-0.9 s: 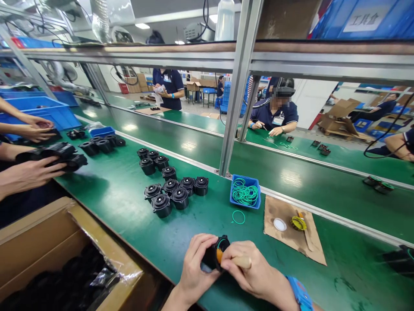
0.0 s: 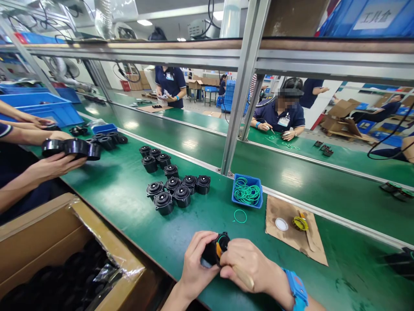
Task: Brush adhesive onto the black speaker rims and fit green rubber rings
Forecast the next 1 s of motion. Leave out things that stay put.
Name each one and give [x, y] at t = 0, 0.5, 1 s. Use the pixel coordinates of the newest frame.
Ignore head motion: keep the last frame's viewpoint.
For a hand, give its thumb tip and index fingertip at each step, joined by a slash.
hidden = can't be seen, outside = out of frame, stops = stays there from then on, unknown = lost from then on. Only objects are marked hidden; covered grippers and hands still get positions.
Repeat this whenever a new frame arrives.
black speaker with green ring: [216, 249] [217, 248] [229, 257]
wooden brush with orange bristles: [235, 268] [274, 243] [253, 249]
left hand: [224, 256]/[217, 238] [225, 267]/[213, 235] [233, 275]/[225, 245]
right hand: [225, 274]/[223, 272] [263, 237]/[250, 235] [235, 291]/[248, 257]

